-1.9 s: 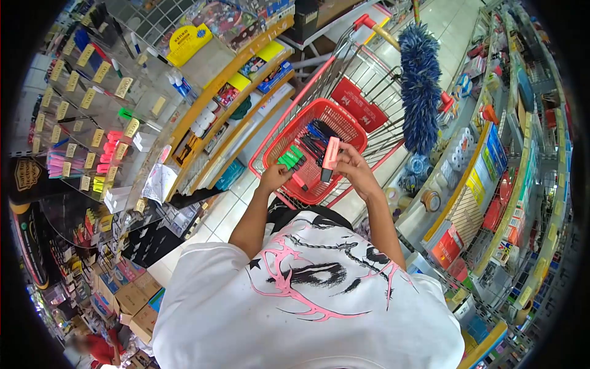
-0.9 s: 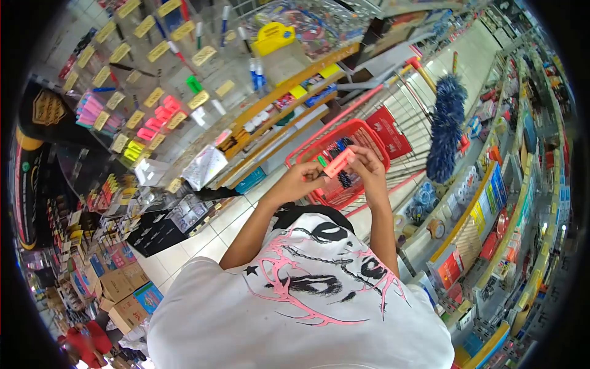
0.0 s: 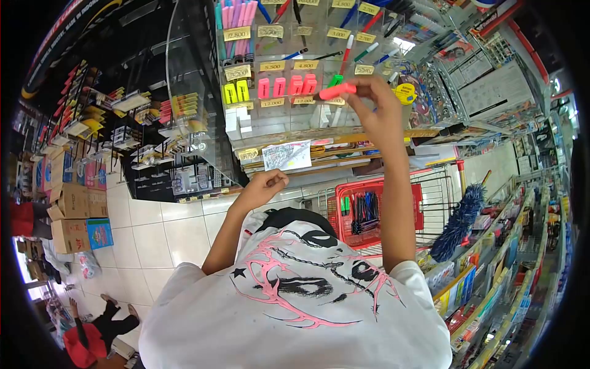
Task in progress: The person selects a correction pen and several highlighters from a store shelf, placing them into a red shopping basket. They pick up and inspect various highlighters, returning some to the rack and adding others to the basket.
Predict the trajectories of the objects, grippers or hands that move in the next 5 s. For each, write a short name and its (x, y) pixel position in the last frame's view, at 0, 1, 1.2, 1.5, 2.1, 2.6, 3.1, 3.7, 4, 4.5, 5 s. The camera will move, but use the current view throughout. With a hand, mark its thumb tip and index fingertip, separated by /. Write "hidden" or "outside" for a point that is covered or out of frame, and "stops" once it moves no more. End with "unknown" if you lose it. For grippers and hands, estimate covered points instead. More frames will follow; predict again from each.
pink highlighter with black cap: (336, 91) (302, 85) (305, 84) (310, 83) stops
pink highlighter with black cap: (351, 233) (351, 233) (351, 233) (351, 233) (351, 233) (351, 233) (351, 233) (358, 230) (361, 229) (367, 227) (407, 228)
left hand: (287, 183)/(286, 183) (282, 189)/(283, 188) (282, 193)/(284, 192) (287, 192)/(288, 192) (294, 195)/(296, 195) (337, 207)/(332, 206) (364, 231)/(363, 229) (336, 232)/(337, 232) (335, 232)/(336, 231) (372, 223)/(371, 214) (408, 226)/(405, 221)
right hand: (348, 97)/(352, 84) (306, 91)/(302, 83) (308, 92)/(304, 85) (314, 92)/(310, 86) (364, 215)/(364, 220) (373, 235)/(372, 241) (369, 245)/(367, 248) (368, 247)/(366, 249) (367, 246)/(366, 249) (365, 242)/(365, 247) (417, 227)/(407, 228)

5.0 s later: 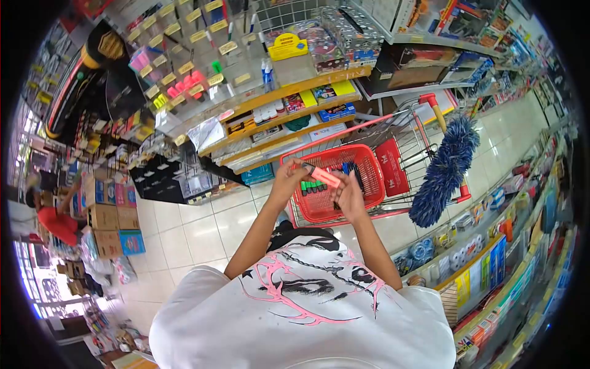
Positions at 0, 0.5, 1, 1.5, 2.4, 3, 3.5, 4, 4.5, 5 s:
pink highlighter with black cap: (323, 175) (328, 177) (288, 159) (240, 137) (204, 129) (180, 74) (189, 74) (194, 80) (191, 80) (196, 81)
left hand: (308, 169)/(307, 165) (302, 176)/(301, 174) (264, 164)/(267, 154) (221, 143)/(224, 136) (188, 136)/(193, 138) (178, 145)/(181, 139) (176, 150)/(178, 145) (179, 151)/(181, 145) stops
right hand: (346, 175)/(334, 178) (357, 175)/(346, 164) (307, 157)/(300, 143) (255, 131)/(258, 119) (202, 115)/(208, 115) (173, 70)/(174, 64) (183, 74)/(181, 69) (191, 82)/(188, 79) (183, 87)/(182, 83) (182, 89)/(184, 83)

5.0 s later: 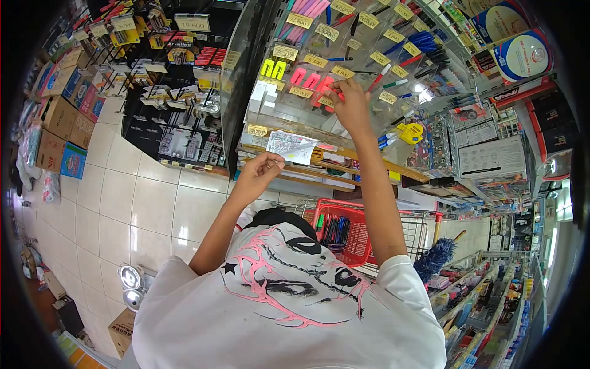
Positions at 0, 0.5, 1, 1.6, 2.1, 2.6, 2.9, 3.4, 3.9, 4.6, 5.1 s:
green highlighter with black cap: (322, 222) (322, 222) (322, 222) (322, 222) (322, 222) (322, 222) (321, 227) (320, 235) (387, 243) (386, 228) (364, 181)
left hand: (280, 167)/(283, 162) (285, 169)/(287, 163) (284, 168)/(285, 164) (318, 183)/(318, 180) (345, 236)/(346, 232) (322, 229)/(325, 227) (322, 225)/(324, 226) (320, 234)/(325, 233) (391, 242)/(394, 234) (393, 241)/(389, 217) (373, 188)/(375, 164)
right hand: (329, 94)/(334, 88) (346, 100)/(348, 93) (349, 101)/(352, 94) (328, 249)/(328, 255) (349, 262)/(347, 269) (344, 269)/(341, 270) (345, 270)/(342, 271) (348, 275)/(344, 276) (347, 272)/(345, 275) (347, 265)/(348, 268) (343, 261)/(346, 264)

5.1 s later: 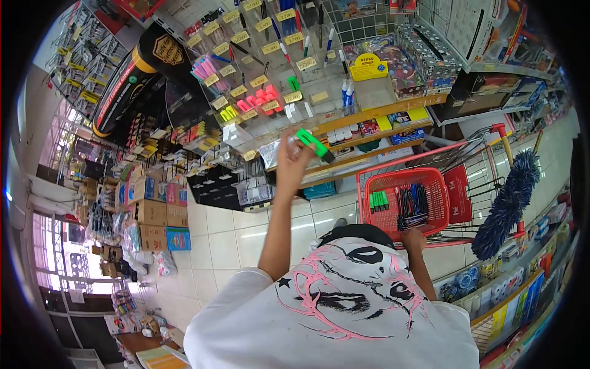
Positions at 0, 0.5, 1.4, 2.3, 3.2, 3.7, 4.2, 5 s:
green highlighter with black cap: (314, 145) (278, 80) (290, 86) stops
green highlighter with black cap: (384, 200) (384, 200) (384, 200) (384, 200) (384, 200) (383, 207) (382, 214) (382, 213)
left hand: (312, 148)/(299, 128) (275, 81)/(271, 71) (283, 86)/(284, 81) (357, 183)/(362, 179) (368, 232)/(376, 218) (375, 217)/(385, 209) (377, 212)/(381, 209) (379, 221)/(377, 218)
right hand: (403, 234)/(410, 236) (409, 231)/(416, 233) (412, 229)/(417, 232) (413, 232)/(414, 236) (404, 249)/(404, 252) (400, 249)/(400, 252) (399, 246)/(400, 252) (401, 241)/(403, 249)

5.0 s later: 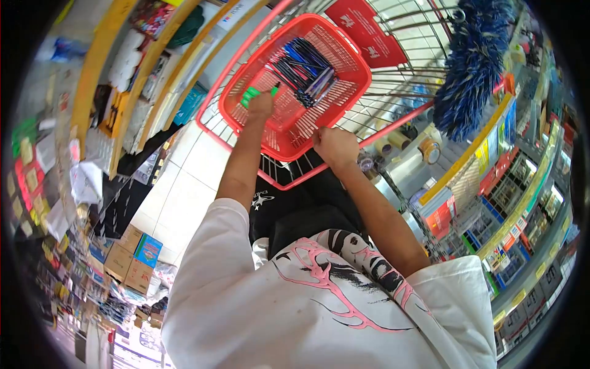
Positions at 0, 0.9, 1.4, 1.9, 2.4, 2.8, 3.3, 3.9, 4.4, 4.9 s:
green highlighter with black cap: (268, 93) (257, 118) (323, 144) (281, 151) (241, 146) (92, 128) hidden hidden hidden hidden
left hand: (272, 102)/(268, 99) (214, 173)/(224, 133) (319, 305)/(305, 228) (261, 312)/(218, 263) (219, 235)/(210, 198) (138, 215)/(138, 198) (114, 204)/(116, 190) (110, 214)/(113, 201) (116, 216)/(116, 203) (144, 196)/(145, 188)
right hand: (317, 133)/(326, 139) (330, 145)/(296, 169) (355, 265)/(353, 237) (326, 268)/(313, 240) (229, 216)/(213, 170) (45, 217)/(22, 180) unknown

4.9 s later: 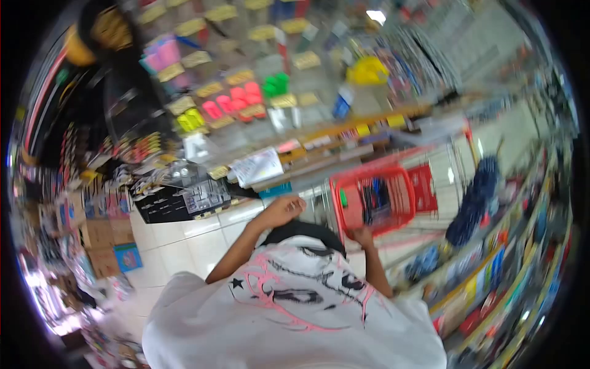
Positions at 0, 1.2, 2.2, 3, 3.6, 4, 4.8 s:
green highlighter with black cap: hidden (341, 200) (407, 210) (428, 209) (418, 215) (364, 213) (269, 87)
left hand: (303, 210)/(304, 207) (350, 210)/(351, 209) (359, 216)/(360, 213) (419, 221)/(423, 209) (404, 226)/(408, 215) (352, 225)/(355, 214) (274, 219)/(273, 215)
right hand: (350, 228)/(352, 231) (344, 204)/(348, 202) (414, 214)/(410, 214) (450, 212)/(443, 206) (433, 217)/(434, 206) (373, 211)/(379, 203) (281, 84)/(281, 71)

